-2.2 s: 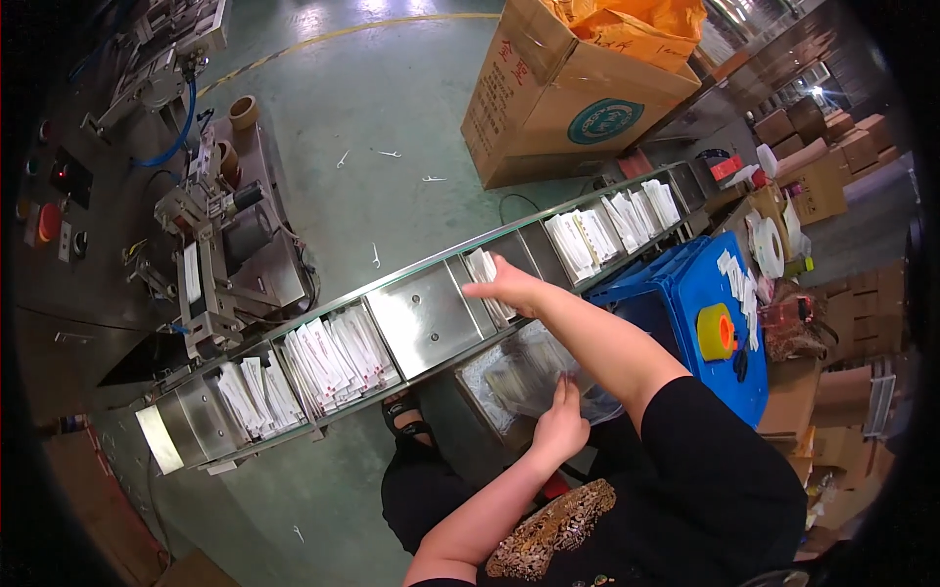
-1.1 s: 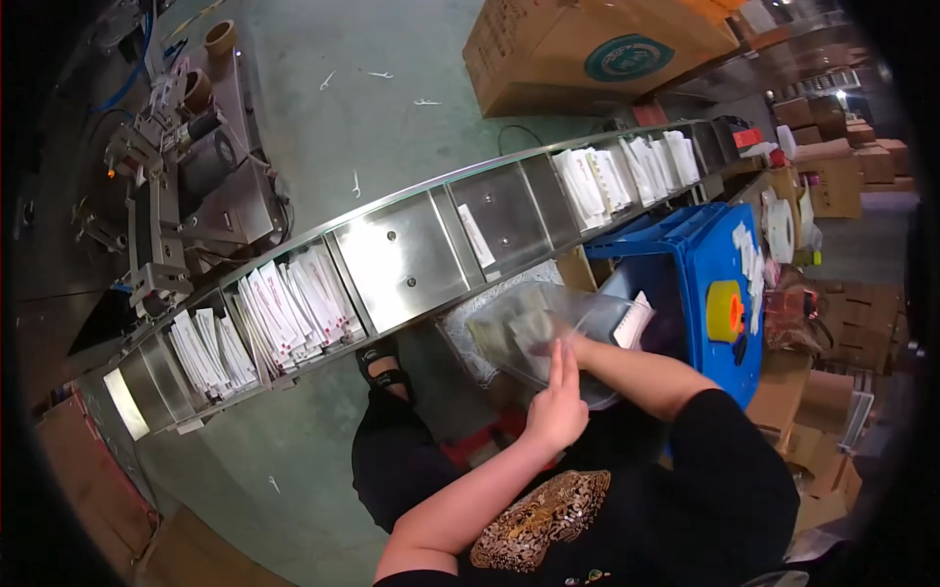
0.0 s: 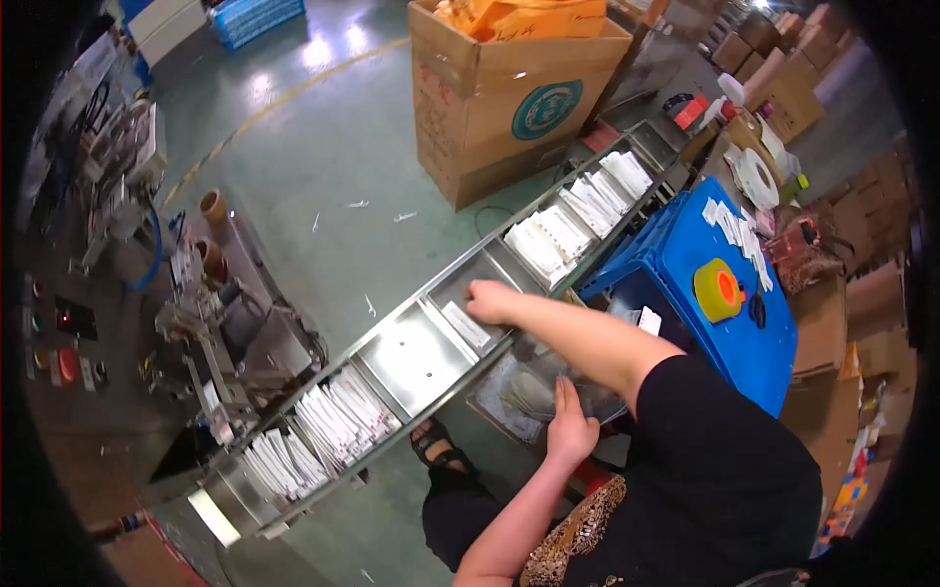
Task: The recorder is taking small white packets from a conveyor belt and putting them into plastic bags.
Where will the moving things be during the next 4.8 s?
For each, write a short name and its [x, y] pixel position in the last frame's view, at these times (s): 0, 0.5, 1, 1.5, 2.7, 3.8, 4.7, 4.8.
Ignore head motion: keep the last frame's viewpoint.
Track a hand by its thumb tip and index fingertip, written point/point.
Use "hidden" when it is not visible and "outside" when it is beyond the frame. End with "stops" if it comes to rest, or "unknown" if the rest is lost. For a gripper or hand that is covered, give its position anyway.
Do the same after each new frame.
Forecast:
clear plastic zip bag: [551, 389] [554, 382] [575, 368] [574, 371] [548, 372] [557, 372] stops
bundle of white packets: [560, 235] [560, 235] [560, 235] [524, 249] [562, 364] hidden hidden hidden
right hand: [466, 308]/[469, 296] [445, 346]/[446, 328] [540, 224]/[547, 214] [511, 274]/[524, 215] [560, 387]/[565, 346] [509, 249]/[537, 214] [507, 281]/[507, 243] [511, 283]/[511, 240]

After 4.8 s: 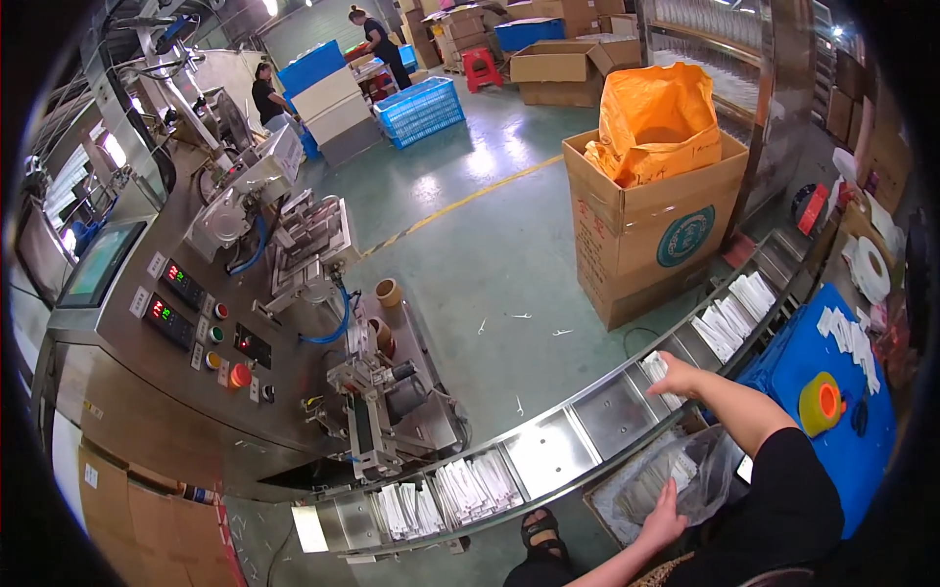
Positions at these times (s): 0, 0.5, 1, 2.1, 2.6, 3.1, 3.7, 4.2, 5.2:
bundle of white packets: [662, 377] [707, 363] [678, 461] hidden hidden hidden hidden hidden hidden
bundle of white packets: [731, 318] [731, 318] [731, 318] [706, 329] [703, 326] [750, 307] [668, 470] hidden hidden
bundle of white packets: [714, 338] [714, 338] [714, 338] [714, 338] [714, 338] [714, 338] [714, 338] [714, 338] [736, 302]
right hand: [650, 394]/[657, 356] [705, 377]/[720, 339] [649, 502]/[657, 474] [701, 348]/[718, 302] [702, 344]/[707, 303] [747, 320]/[757, 295] [649, 494]/[664, 472] [703, 436]/[695, 426] [730, 307]/[732, 278]

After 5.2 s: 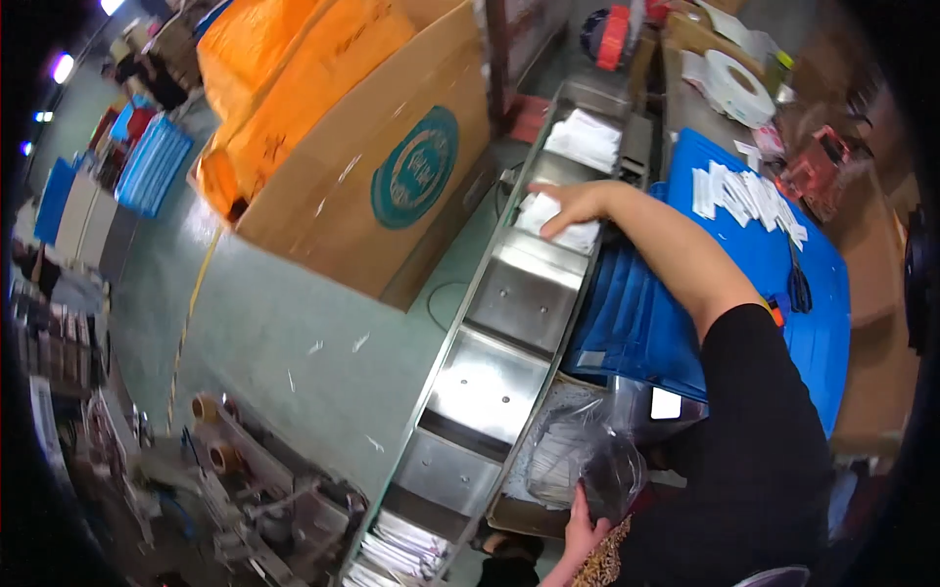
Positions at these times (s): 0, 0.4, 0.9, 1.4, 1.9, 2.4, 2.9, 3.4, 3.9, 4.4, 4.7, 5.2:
clear plastic zip bag: [585, 458] [586, 463] [590, 461] [580, 469] [560, 478] [596, 468] [594, 455] [596, 455] [592, 456] [589, 458] [585, 457] [580, 455]
bundle of white packets: [555, 222] [563, 219] [584, 172] [604, 460] [572, 447] hidden hidden hidden hidden hidden hidden hidden
left hand: [607, 516]/[575, 481] [619, 512]/[592, 477] [614, 512]/[584, 475] [595, 501]/[545, 475] [613, 528]/[567, 497] [618, 529]/[586, 495] [618, 517]/[589, 484] [621, 514]/[591, 480] [613, 516]/[584, 483] [607, 506]/[588, 478] [597, 491]/[578, 462] [594, 496]/[579, 467]
right hand: [548, 235]/[537, 182] [579, 234]/[555, 179] [593, 176]/[593, 127] [626, 469]/[623, 396] [568, 461]/[570, 427] [581, 269]/[571, 247] [545, 212]/[564, 211] [568, 218]/[578, 195] [526, 232]/[535, 237] [597, 98]/[591, 90] [577, 125]/[578, 111] [580, 157]/[577, 112]

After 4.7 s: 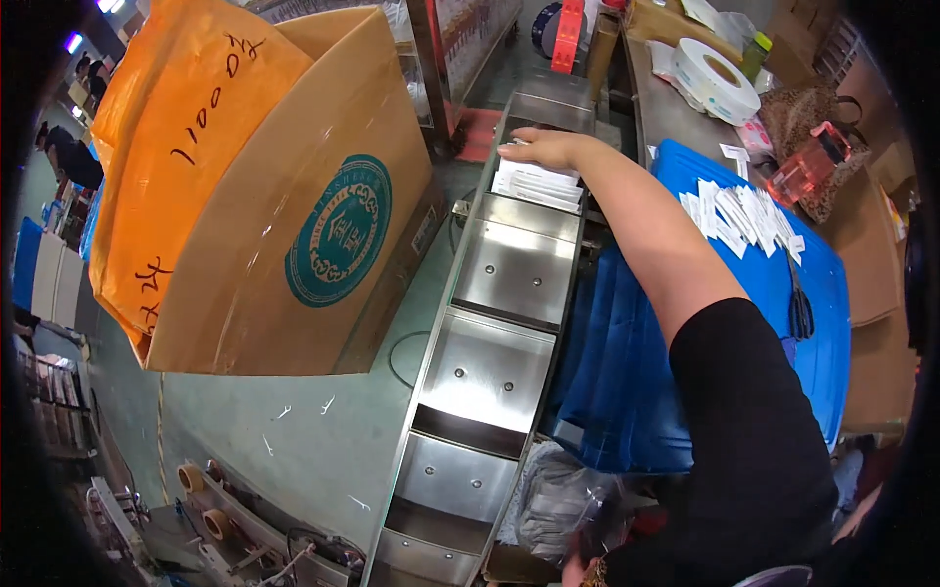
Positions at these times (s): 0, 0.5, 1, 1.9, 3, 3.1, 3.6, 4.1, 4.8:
clear plastic zip bag: [570, 508] [565, 503] [578, 505] [564, 541] [584, 518] [586, 514] [585, 510] [572, 500] [565, 496]
bundle of white packets: [538, 179] [533, 175] [532, 174] [569, 565] hidden hidden hidden hidden hidden
small bunch of white packets: hidden hidden hidden [526, 193] [526, 193] [526, 193] [524, 172] [523, 175] [526, 192]
left hand: [588, 539]/[564, 514] [586, 541]/[566, 515] [586, 551]/[568, 525] [576, 570]/[522, 556] [621, 561]/[585, 537] [619, 556]/[586, 530] [616, 551]/[587, 527] [576, 543]/[540, 528] [555, 534]/[519, 519]
right hand: [512, 155]/[514, 134] [519, 197]/[512, 137] [540, 199]/[511, 139] [600, 549]/[581, 471] [531, 239]/[520, 195] [545, 185]/[529, 151] [538, 200]/[539, 167] [507, 185]/[524, 158] [509, 210]/[515, 189]

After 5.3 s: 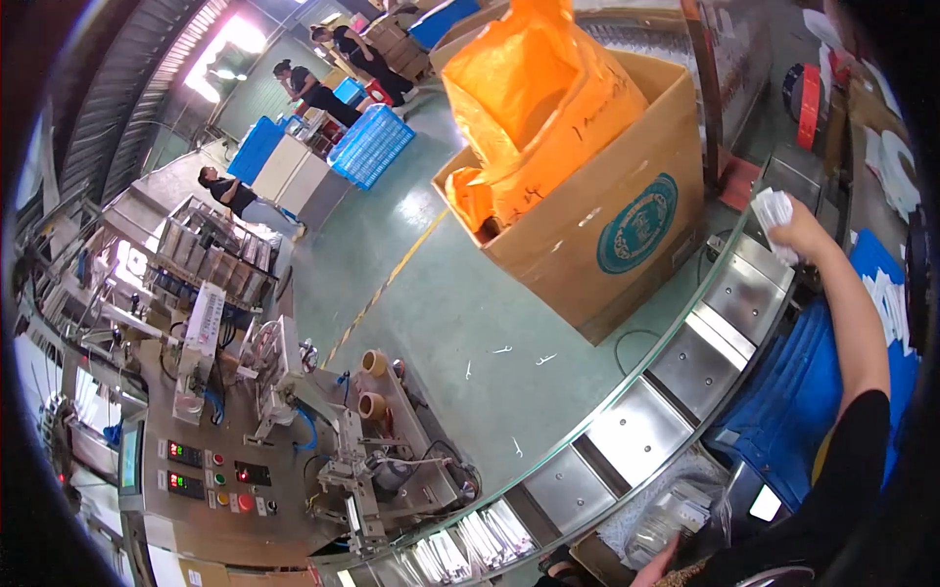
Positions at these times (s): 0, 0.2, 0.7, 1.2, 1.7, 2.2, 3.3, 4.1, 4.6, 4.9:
clear plastic zip bag: [673, 524] [679, 525] [654, 535] [662, 544] [652, 555] [674, 550] outside outside outside outside
small bunch of white packets: [775, 223] [712, 439] hidden hidden hidden hidden hidden hidden hidden hidden
left hand: [663, 559]/[654, 527] [667, 564]/[658, 531] [643, 579]/[621, 553] outside/[630, 563] [633, 584]/[642, 547] [642, 546]/[630, 545] outside outside outside outside
right hand: [776, 237]/[769, 206] [715, 461]/[702, 435] [636, 549]/[644, 512] [635, 556]/[652, 500] [645, 561]/[659, 515] outside outside/[564, 581] outside outside outside

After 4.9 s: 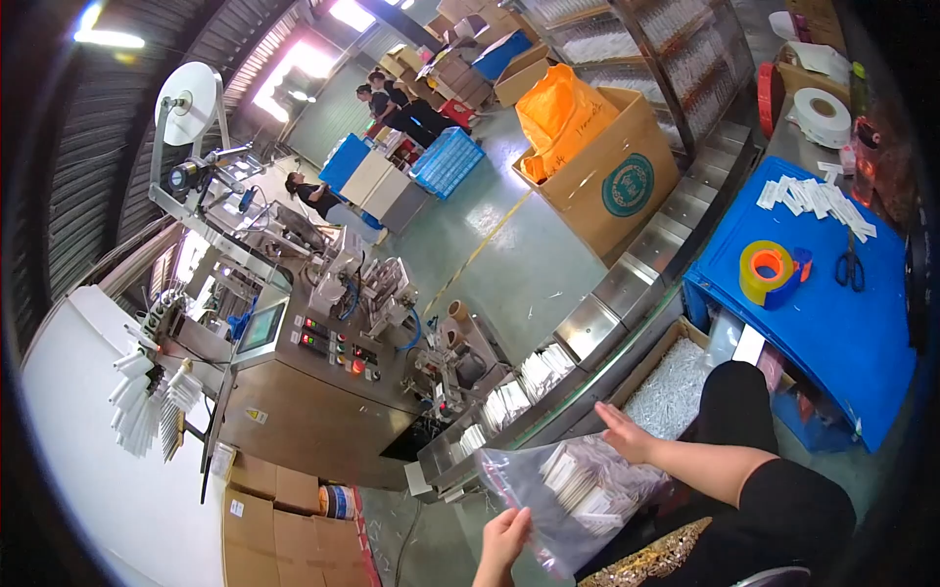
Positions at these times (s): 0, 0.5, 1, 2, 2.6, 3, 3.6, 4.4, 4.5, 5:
clear plastic zip bag: [573, 492] [547, 497] [577, 490] [611, 458] [628, 417] [583, 493] [568, 507] [567, 499] [563, 501] [542, 512]
left hand: [528, 508]/[529, 525] [491, 510]/[495, 525] [547, 506]/[550, 521] [586, 449]/[575, 460] [601, 433]/[593, 450] [535, 497]/[539, 514] [501, 517]/[508, 528] [524, 514]/[529, 529] [509, 515]/[514, 531] [466, 530]/[473, 543]
right hand: [604, 442]/[600, 411] [603, 470]/[601, 439] [591, 469]/[584, 444] [667, 433]/[656, 453] [688, 391]/[649, 402] [641, 437]/[616, 459] [625, 447]/[608, 468] [605, 455]/[603, 431] [611, 441]/[607, 413] [617, 476]/[620, 447]

